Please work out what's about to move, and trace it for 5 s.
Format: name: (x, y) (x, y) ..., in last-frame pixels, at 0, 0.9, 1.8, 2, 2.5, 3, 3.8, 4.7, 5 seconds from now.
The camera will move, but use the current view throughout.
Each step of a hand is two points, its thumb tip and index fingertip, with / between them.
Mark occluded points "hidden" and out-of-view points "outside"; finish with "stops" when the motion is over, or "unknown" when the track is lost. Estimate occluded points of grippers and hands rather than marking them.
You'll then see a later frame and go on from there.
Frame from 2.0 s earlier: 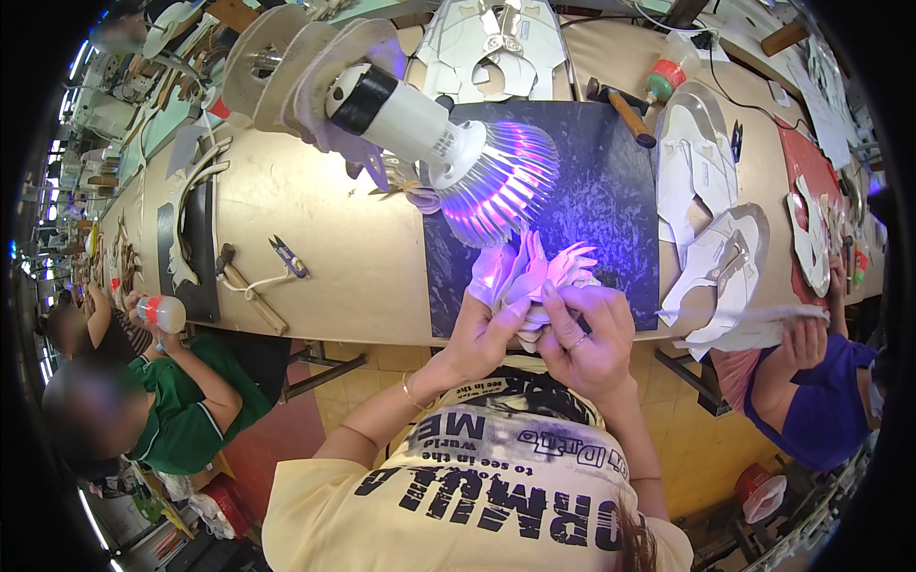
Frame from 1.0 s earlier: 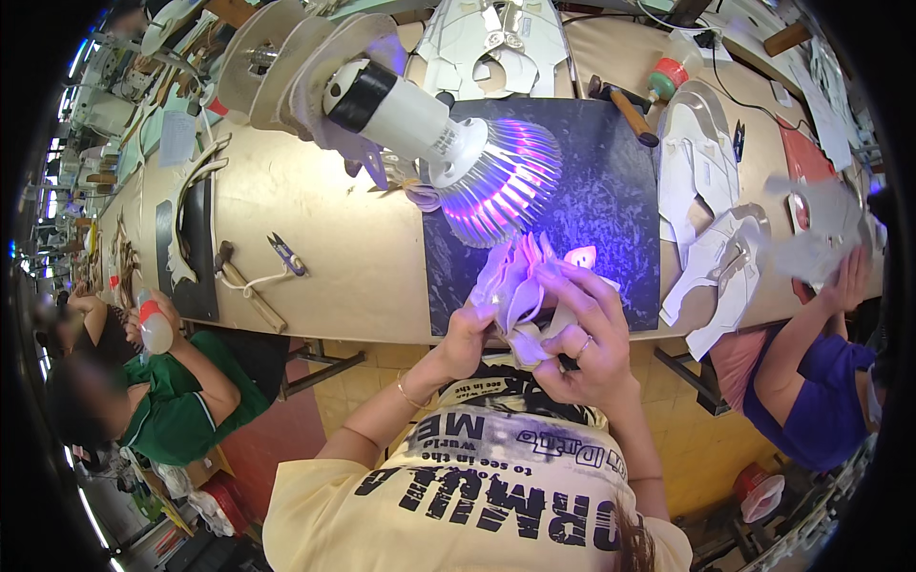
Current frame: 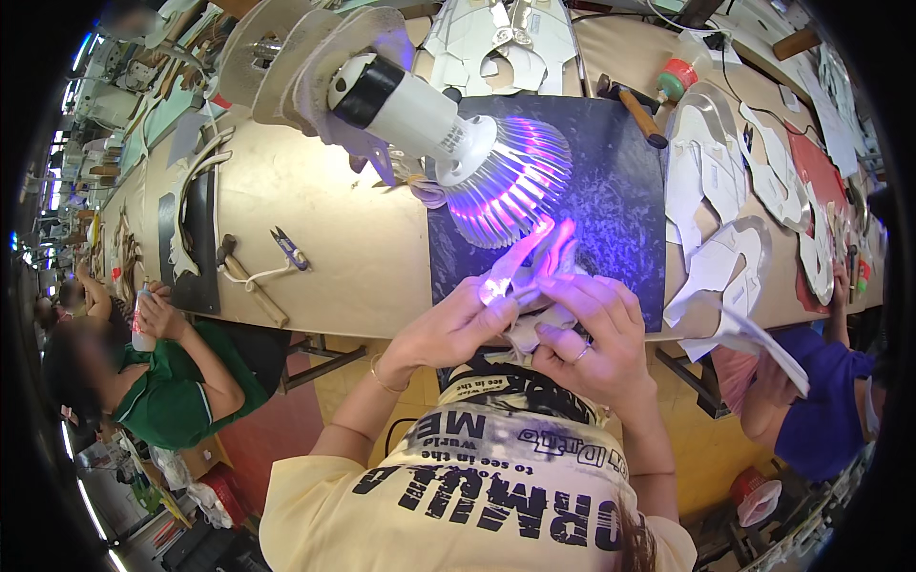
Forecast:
bundle of beige shoe trim pieces: (534, 282) (538, 280) (532, 332) (563, 285) (563, 252) (569, 339) (606, 253) (603, 175) (653, 29)
left hand: (515, 306)/(537, 255) (487, 262)/(512, 276) (508, 359)/(541, 314) (536, 301)/(554, 279) (536, 254)/(547, 280) (542, 357)/(554, 340) (593, 253)/(594, 256) (592, 190)/(555, 169) (528, 203)/(496, 179)
right hand: (537, 340)/(560, 338) (540, 318)/(534, 298) (547, 327)/(559, 293) (582, 263)/(593, 233) (567, 275)/(585, 238) (614, 336)/(591, 328) (636, 282)/(637, 246) (641, 140)/(625, 95) (666, 18)/(662, 7)

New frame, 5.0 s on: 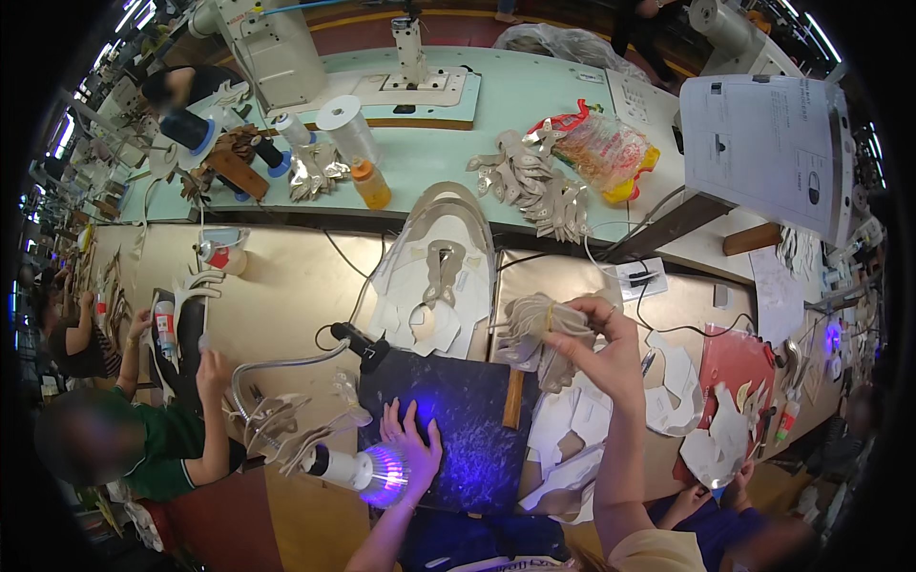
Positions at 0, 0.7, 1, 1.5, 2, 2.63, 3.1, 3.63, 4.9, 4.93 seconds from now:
bundle of beige shoe trim pieces: (544, 332) (532, 306) stops
bundle of beige shoe trim pieces: (512, 169) (512, 169) (505, 176) (541, 245) (493, 456) (466, 466) (461, 479) (451, 465) (452, 483) (454, 479)
yellow rubber band: hidden hidden hidden (562, 213) (487, 461) hidden hidden (460, 465) hidden hidden
right hand: (548, 341)/(561, 311) (538, 174)/(544, 173) (493, 159)/(520, 146) (573, 237)/(583, 178) (499, 421)/(475, 379) (462, 480)/(477, 418) (453, 504)/(459, 443) (475, 484)/(464, 466) (513, 428)/(513, 435) (513, 426)/(509, 426)

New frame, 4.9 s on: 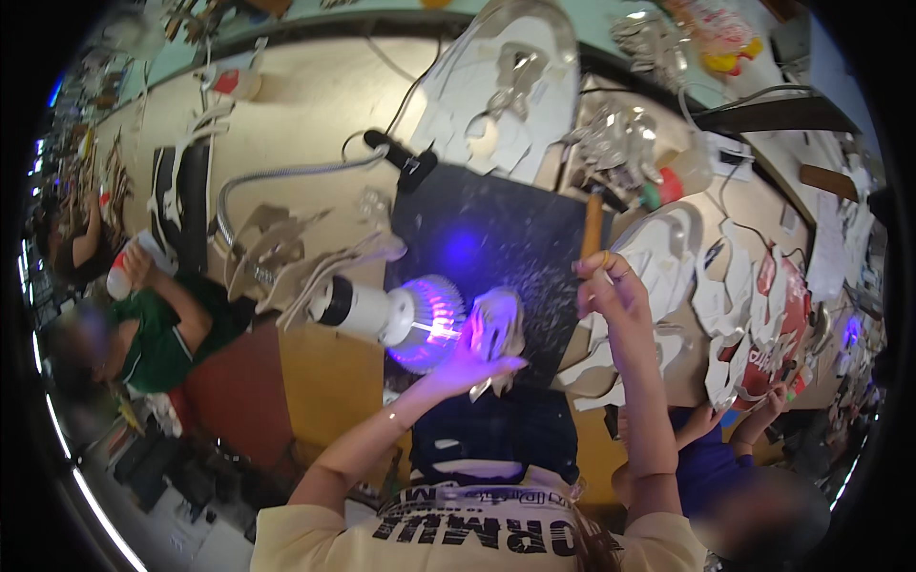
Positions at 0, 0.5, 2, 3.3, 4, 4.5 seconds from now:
bundle of beige shoe trim pieces: (495, 332) (498, 311) (494, 314) (503, 308) (497, 308) (494, 316)
yellow rubber band: hidden (537, 288) (538, 278) (552, 333) (539, 315) (550, 321)
left hand: (517, 362)/(500, 317) (503, 339)/(498, 292) (489, 332)/(496, 307) (500, 321)/(503, 300) (492, 330)/(495, 299) (481, 338)/(487, 298)
right hand: (592, 273)/(583, 272) (511, 321)/(522, 281) (513, 319)/(521, 273) (530, 331)/(531, 323) (507, 334)/(517, 296) (516, 331)/(527, 297)

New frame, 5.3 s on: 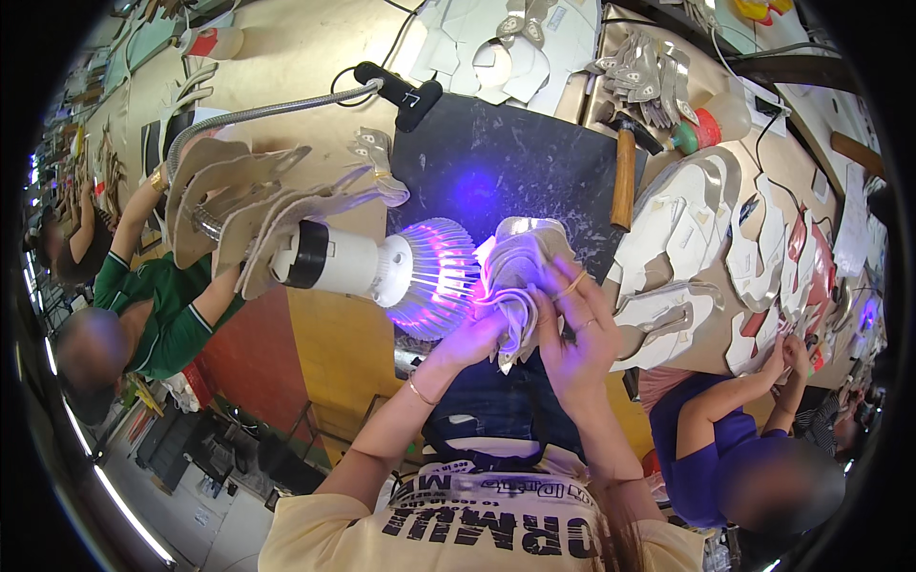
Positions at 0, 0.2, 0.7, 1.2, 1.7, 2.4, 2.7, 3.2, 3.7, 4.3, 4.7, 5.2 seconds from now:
bundle of beige shoe trim pieces: (518, 283) (515, 279) (519, 288) (513, 285) (511, 293) (506, 303) (505, 318) (516, 282) (531, 278) (515, 285) (495, 314) (519, 342)
yellow rubber band: (571, 286) (556, 320) (575, 290) (569, 328) (573, 306) (580, 312) (570, 289) (572, 275) (572, 264) (571, 255) (569, 249) (567, 262)
left hand: (516, 307)/(529, 286) (498, 297)/(513, 274) (524, 309)/(521, 260) (491, 302)/(509, 289) (486, 304)/(505, 300) (494, 293)/(518, 255) (506, 309)/(517, 266) (504, 315)/(498, 256) (521, 300)/(503, 247) (497, 288)/(490, 247) (470, 305)/(473, 278) (509, 371)/(528, 338)
right hand: (536, 296)/(546, 266) (535, 322)/(539, 306) (538, 305)/(545, 284) (519, 338)/(536, 334) (533, 316)/(547, 301) (544, 314)/(560, 306) (524, 326)/(550, 277) (533, 297)/(543, 263) (535, 289)/(548, 261) (540, 278)/(537, 256) (562, 256)/(544, 251) (544, 265)/(534, 277)

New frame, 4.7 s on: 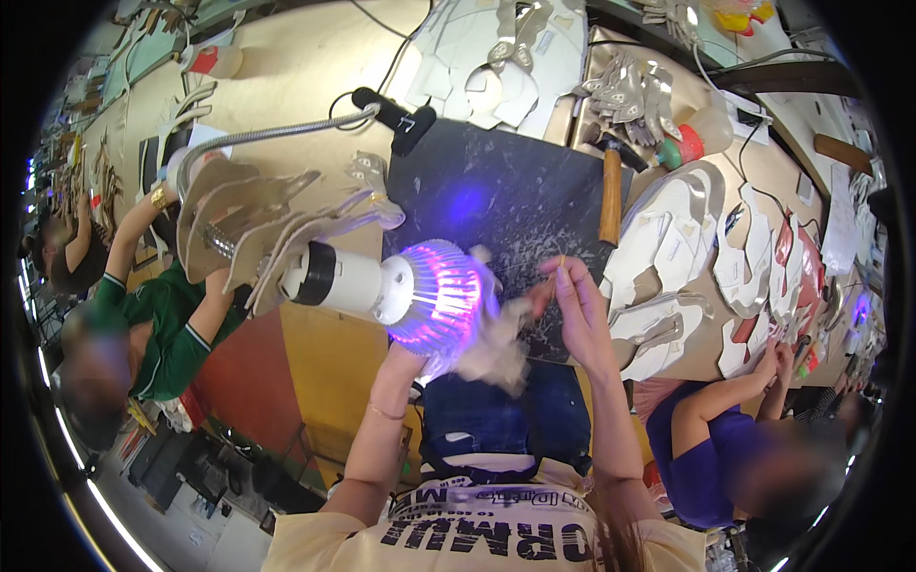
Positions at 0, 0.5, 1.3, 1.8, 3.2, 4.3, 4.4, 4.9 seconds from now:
bundle of beige shoe trim pieces: (490, 332) (513, 357) (519, 362) (500, 398) (511, 377) (499, 329) (499, 329) (503, 313)
yellow rubber band: (560, 266) (557, 279) (529, 307) hidden (557, 292) (551, 301) stops
left hand: (464, 324)/(467, 298) (505, 386)/(522, 353) (505, 381)/(516, 353) (495, 401)/(501, 388) (504, 388)/(510, 360) (496, 358)/(491, 318) (501, 357)/(493, 310) (501, 334)/(497, 308)
right hand: (553, 273)/(535, 269) (536, 283)/(527, 294) (538, 297)/(513, 316) (519, 328)/(515, 296) (572, 293)/(546, 290) (522, 351)/(509, 276) (524, 347)/(512, 277) (530, 333)/(513, 267)

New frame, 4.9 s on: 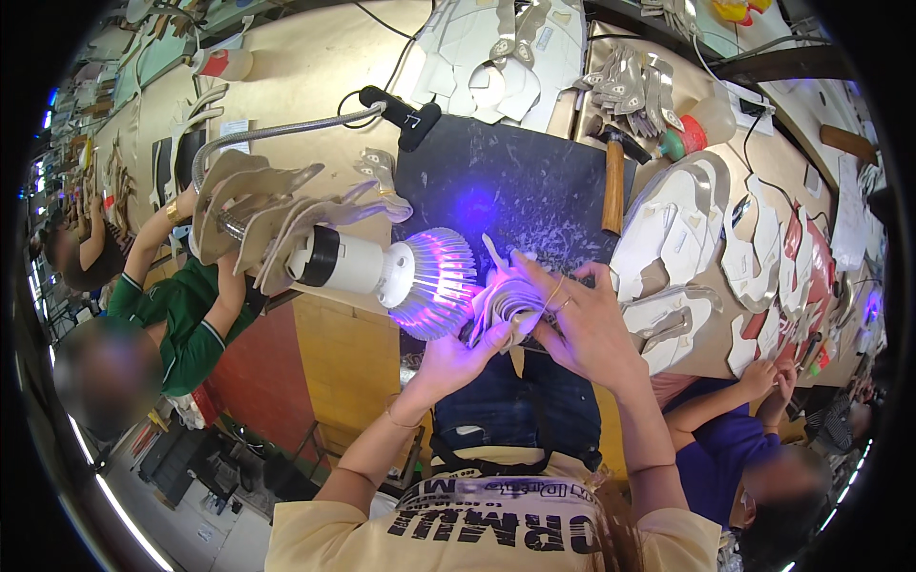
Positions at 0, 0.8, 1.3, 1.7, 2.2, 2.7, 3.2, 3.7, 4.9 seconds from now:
bundle of beige shoe trim pieces: (508, 303) (536, 326) (530, 336) (526, 343) (515, 327) (503, 314) (503, 325) (505, 318) (504, 329)
yellow rubber band: (555, 292) (574, 332) (563, 331) (543, 338) (556, 324) (566, 308) (557, 301) (553, 295) (559, 529)
small white paper label: (492, 252) (521, 226) stops
left hand: (507, 324)/(503, 299) (526, 243)/(528, 219) (535, 400)/(544, 324) (529, 370)/(533, 323) (520, 353)/(508, 328) (498, 315)/(505, 284) (504, 342)/(514, 294) (496, 323)/(499, 278) (512, 367)/(503, 302)
right hand: (535, 323)/(517, 256) (555, 359)/(551, 336) (546, 360)/(541, 334) (540, 365)/(530, 329) (533, 363)/(522, 321) (532, 345)/(553, 240) (539, 322)/(523, 271) (535, 323)/(520, 265) outside

